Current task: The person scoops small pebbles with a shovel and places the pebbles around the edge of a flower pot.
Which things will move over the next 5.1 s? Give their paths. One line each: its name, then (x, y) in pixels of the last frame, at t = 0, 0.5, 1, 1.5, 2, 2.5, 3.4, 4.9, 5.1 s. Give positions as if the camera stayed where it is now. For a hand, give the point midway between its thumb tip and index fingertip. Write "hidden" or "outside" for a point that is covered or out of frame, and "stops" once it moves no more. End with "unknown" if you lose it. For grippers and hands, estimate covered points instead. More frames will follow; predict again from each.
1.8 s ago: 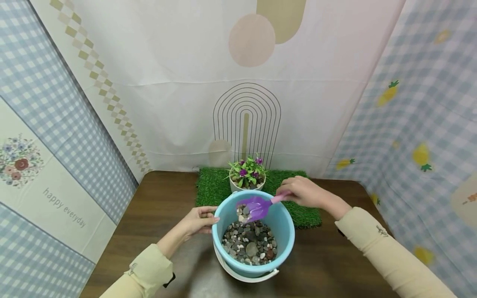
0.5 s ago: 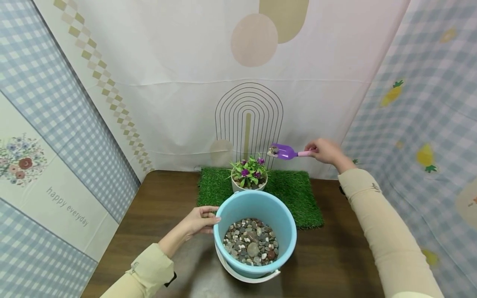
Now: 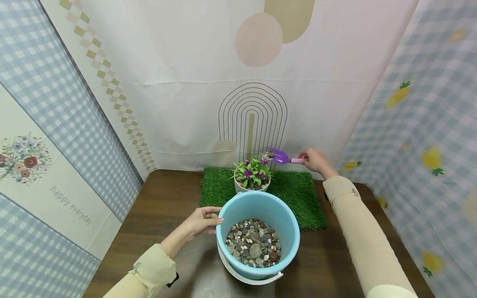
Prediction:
purple shovel with pink handle: (285, 159) (283, 162) (271, 163) (258, 157) (266, 152) (284, 144) (265, 203) (249, 238) (254, 229)
right hand: (301, 161) (298, 164) (285, 163) (276, 155) (284, 150) (303, 145) (284, 195) (264, 226) (270, 219)

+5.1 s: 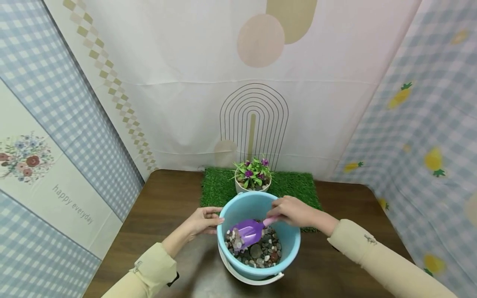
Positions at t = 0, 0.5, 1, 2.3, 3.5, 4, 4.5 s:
purple shovel with pink handle: (254, 229) (267, 208) (288, 192) (274, 182) (279, 178) (269, 210) hidden
right hand: (271, 220) (290, 202) (308, 190) (287, 183) (293, 177) (286, 206) unknown

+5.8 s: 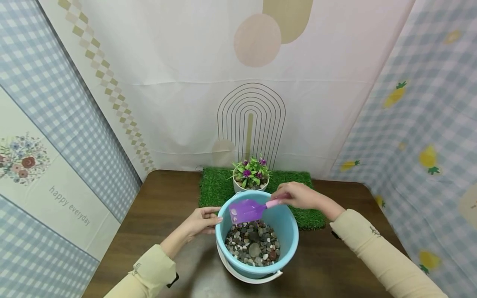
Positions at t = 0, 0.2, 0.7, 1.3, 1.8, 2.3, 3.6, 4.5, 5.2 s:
purple shovel with pink handle: (254, 209) (261, 195) (275, 166) (281, 147) (267, 156) (264, 153) (263, 151) (301, 182) (309, 210)
left hand: (224, 213) (224, 213) (224, 213) (224, 214) (224, 213) (224, 213) (224, 213) (211, 216) (190, 221)
right hand: (276, 202) (283, 190) (297, 165) (298, 150) (283, 158) (279, 153) (282, 148) (313, 196) (315, 229)

